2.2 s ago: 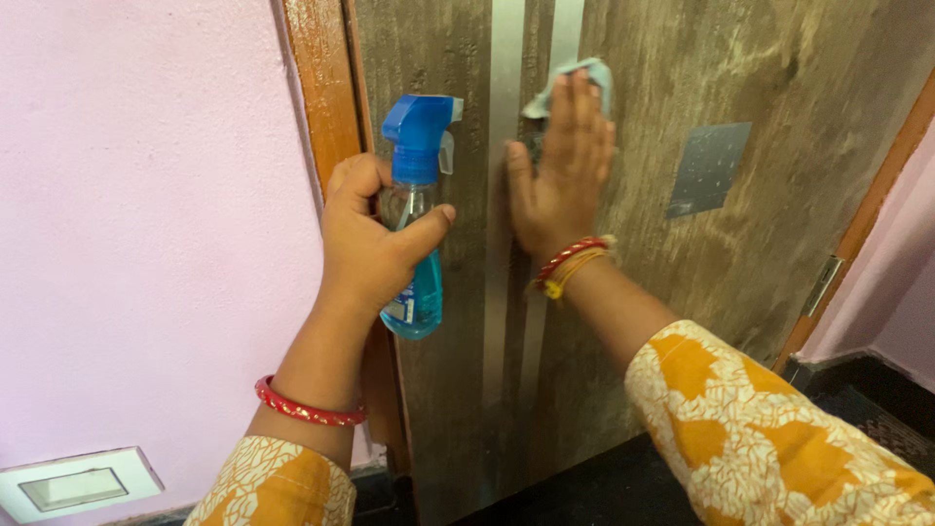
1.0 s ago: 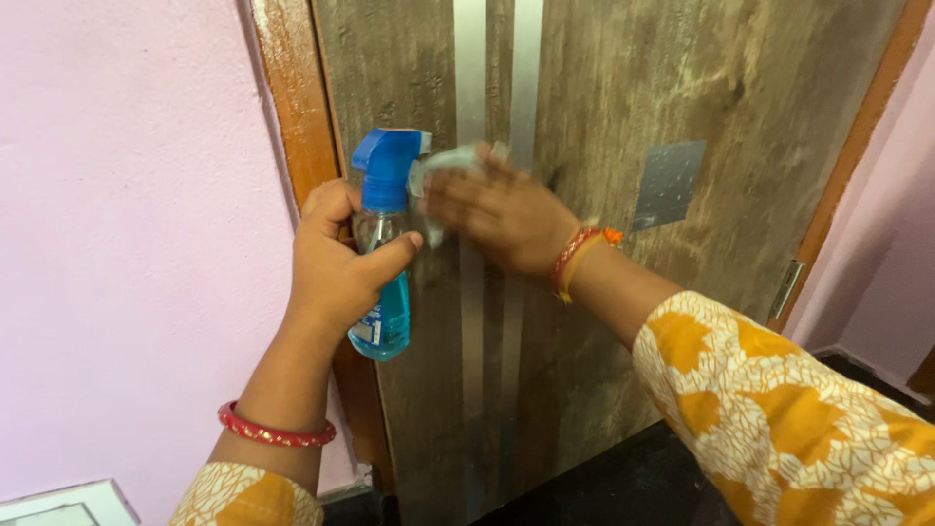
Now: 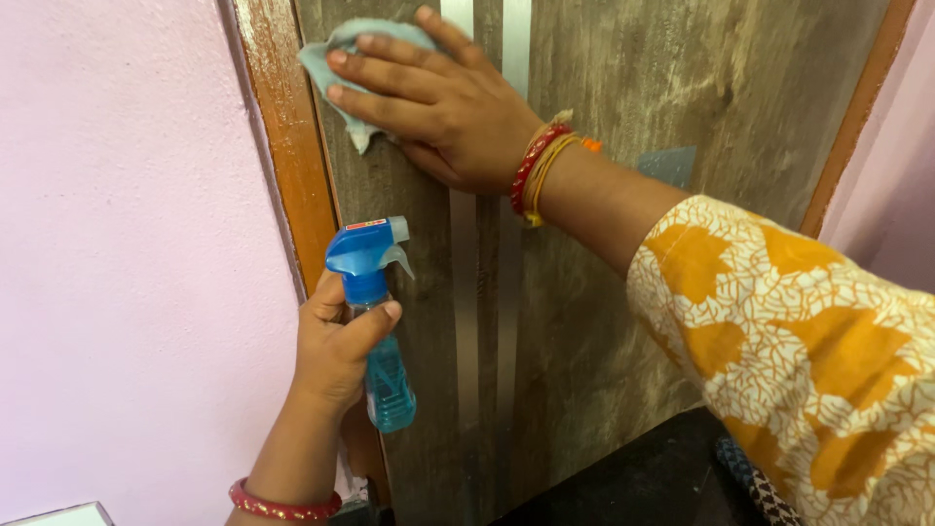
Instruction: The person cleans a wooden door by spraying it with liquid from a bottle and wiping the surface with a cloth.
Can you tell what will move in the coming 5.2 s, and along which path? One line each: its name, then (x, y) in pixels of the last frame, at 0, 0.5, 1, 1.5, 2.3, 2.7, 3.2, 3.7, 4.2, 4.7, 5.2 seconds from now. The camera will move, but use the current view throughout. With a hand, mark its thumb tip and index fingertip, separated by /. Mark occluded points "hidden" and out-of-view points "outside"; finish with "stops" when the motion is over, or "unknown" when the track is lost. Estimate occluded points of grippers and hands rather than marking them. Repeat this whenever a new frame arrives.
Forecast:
blue spray bottle: (375, 324) (370, 325) (375, 339) (379, 345) (379, 346) (376, 347) (376, 347) (377, 358) (364, 373) (356, 377) (356, 377)
light blue cloth: (365, 73) (362, 72) (330, 61) (346, 17) (472, 137) (594, 191) (492, 73) (383, 209) (398, 294) (360, 205) (382, 247)
left hand: (390, 310)/(383, 292) (384, 312)/(374, 299) (389, 325)/(377, 314) (394, 328)/(386, 311) (392, 326)/(381, 321) (388, 328)/(379, 321) (391, 328)/(378, 322) (391, 336)/(380, 327) (359, 349)/(367, 331) (349, 356)/(357, 331) (347, 353)/(360, 334)
right hand: (395, 140)/(342, 103) (381, 162)/(324, 115) (320, 142)/(289, 106) (349, 100)/(304, 25) (434, 189)/(456, 122) (557, 206)/(602, 168) (485, 121)/(465, 101) (409, 220)/(346, 219) (409, 325)/(366, 322) (352, 261)/(333, 224) (370, 306)/(362, 289)

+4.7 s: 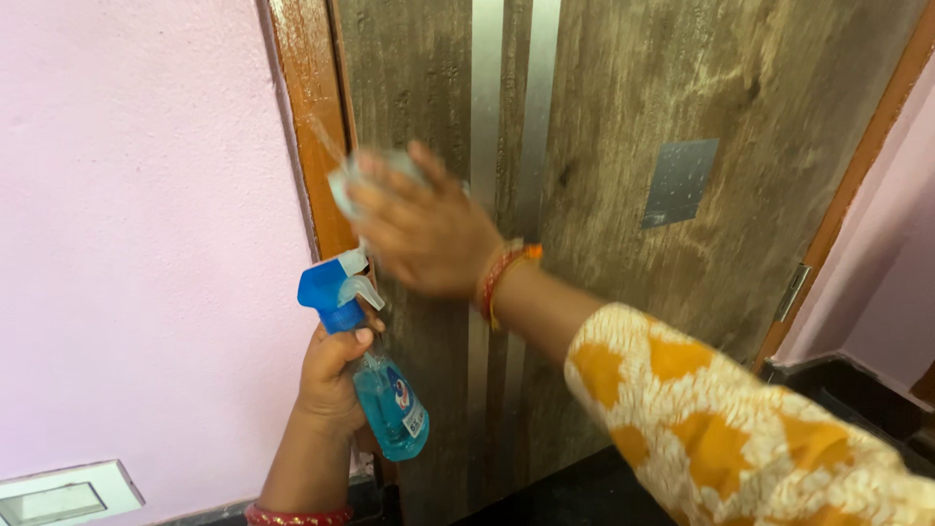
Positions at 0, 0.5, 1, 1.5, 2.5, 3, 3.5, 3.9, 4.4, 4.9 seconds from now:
blue spray bottle: (365, 359) (364, 359) (362, 374) (371, 393) (384, 366) (391, 355) (380, 359) (370, 372) (360, 278) (368, 243)
light blue cloth: (377, 187) (397, 231) (424, 224) (418, 297) (439, 239) (441, 207) (436, 317) (417, 244) (426, 241) (523, 250)
left hand: (359, 338)/(368, 314) (358, 335)/(370, 318) (380, 350)/(381, 322) (412, 358)/(407, 337) (414, 331)/(402, 316) (413, 329)/(400, 284) (391, 334)/(385, 311) (384, 354)/(380, 326) (381, 236)/(366, 235) (388, 206)/(364, 200)
right hand: (367, 243)/(349, 205) (382, 289)/(375, 272) (429, 250)/(416, 216) (424, 273)/(398, 259) (438, 221)/(438, 197) (437, 248)/(411, 198) (453, 346)/(413, 325) (436, 290)/(390, 264) (436, 288)/(394, 256) (493, 285)/(527, 235)

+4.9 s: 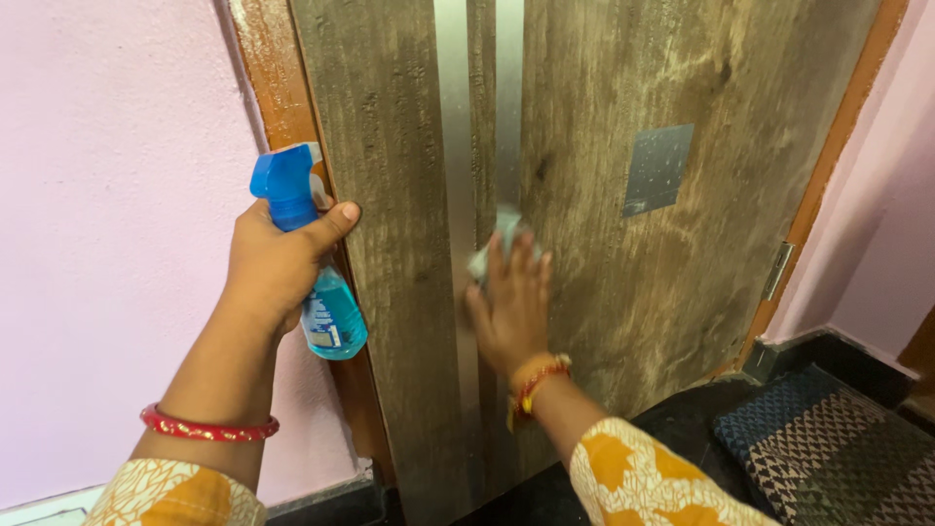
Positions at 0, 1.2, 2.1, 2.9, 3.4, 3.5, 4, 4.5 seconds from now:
blue spray bottle: (311, 256) (337, 468) (352, 498) (359, 523) outside stops
light blue cloth: (498, 245) (416, 217) (416, 238) (416, 240) (411, 245) (407, 251) (350, 238) (431, 137)
left hand: (351, 210)/(327, 206) (372, 460)/(368, 439) (371, 483)/(356, 475) (381, 521)/(361, 506) (292, 303)/(308, 298) (287, 186)/(321, 197) (369, 110)/(377, 94) (364, 103)/(366, 92)
right hand: (470, 283)/(501, 229) (418, 263)/(397, 208) (410, 284)/(391, 231) (413, 285)/(393, 234) (409, 292)/(388, 241) (409, 296)/(385, 246) (384, 280)/(331, 266) (434, 191)/(388, 149)

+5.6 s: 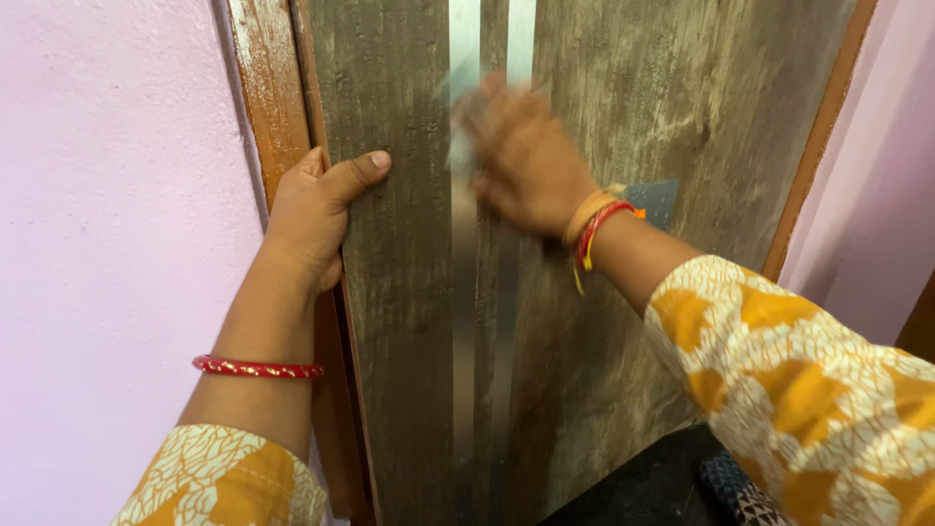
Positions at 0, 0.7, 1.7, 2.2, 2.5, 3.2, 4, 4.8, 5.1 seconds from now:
light blue cloth: (475, 117) (384, 70) (366, 129) (356, 163) (324, 26) (338, 69) hidden (363, 218) (382, 324)
left hand: (381, 161)/(373, 150) (364, 156)/(307, 150) (341, 7)/outside (383, 187)/(324, 106) (345, 53)/outside (352, 100)/(311, 33) unknown
right hand: (475, 185)/(462, 108) (378, 137)/(383, 32) (440, 272)/(448, 213) (443, 272)/(451, 214) (445, 274)/(454, 215) stops

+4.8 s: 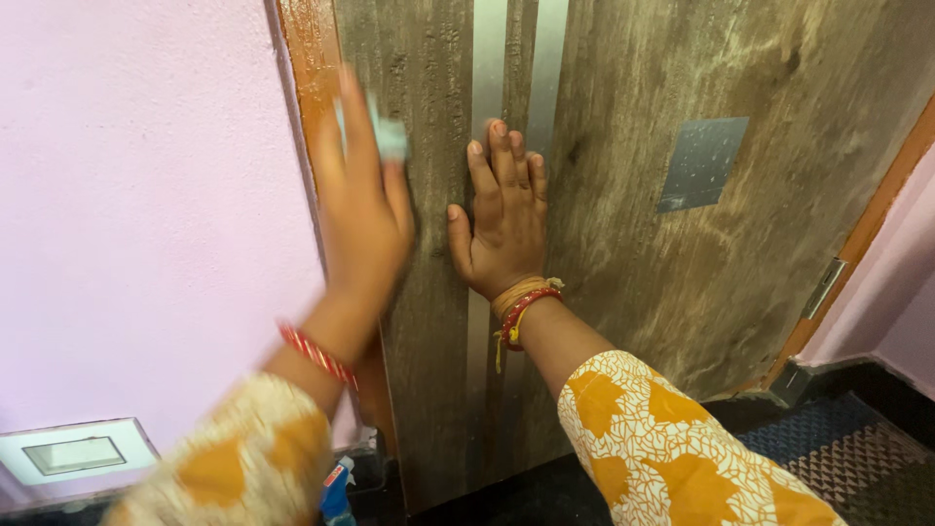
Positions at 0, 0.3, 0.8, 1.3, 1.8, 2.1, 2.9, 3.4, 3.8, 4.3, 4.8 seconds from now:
light blue cloth: (371, 131) (390, 245) (397, 282) (329, 175) (372, 260) (359, 284) (367, 243) (395, 216) (367, 264) (641, 65) (549, 185)
left hand: (390, 157)/(344, 93) (404, 253)/(360, 191) (411, 288)/(369, 235) (321, 191)/(340, 164) (312, 202)/(344, 199) (336, 222)/(344, 215) (327, 185)/(346, 162) (359, 233)/(367, 206) (308, 209)/(331, 198) (325, 110)/(285, 89) (357, 105)/(368, 160)
right hand: (456, 205)/(475, 143) (458, 205)/(476, 144) (460, 201)/(478, 142) (336, 192)/(347, 161) (393, 217)/(393, 203) (396, 257)/(401, 233) (435, 198)/(409, 182) (453, 243)/(441, 167) (478, 227)/(442, 174) (586, 120)/(625, 56) (495, 237)/(534, 184)

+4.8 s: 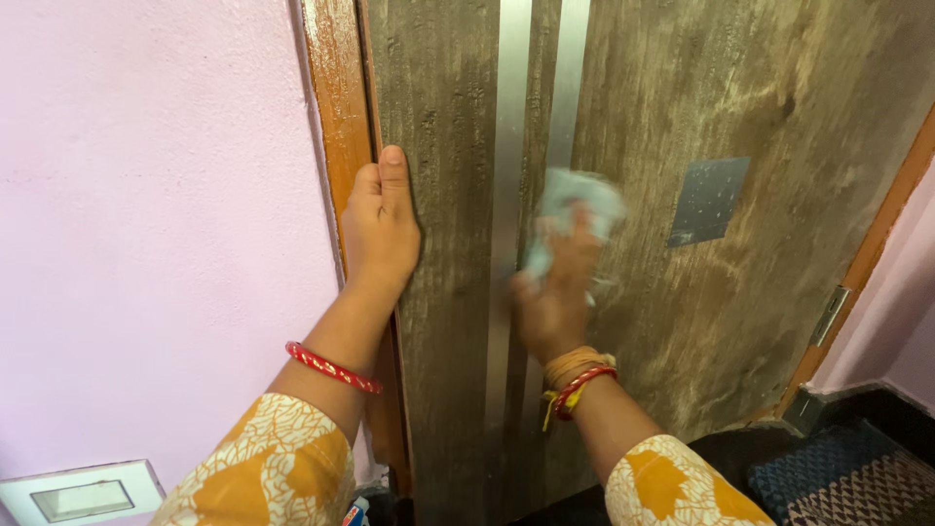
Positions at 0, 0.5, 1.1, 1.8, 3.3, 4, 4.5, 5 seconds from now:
light blue cloth: (570, 222) (504, 267) (475, 153) (484, 193) (420, 120) (396, 59) (493, 200) (571, 159)
left hand: (395, 152)/(398, 200) (394, 154)/(398, 198) (393, 154)/(400, 195) (394, 156)/(401, 201) (347, 163)/(391, 165) (339, 172)/(395, 177) (378, 162)/(394, 195) (375, 160)/(393, 195)
right hand: (519, 271)/(555, 220) (472, 340)/(474, 276) (430, 231)/(448, 165) (450, 278)/(444, 205) (416, 236)/(352, 173) (395, 173)/(347, 124) (439, 270)/(431, 196) (505, 157)/(562, 106)

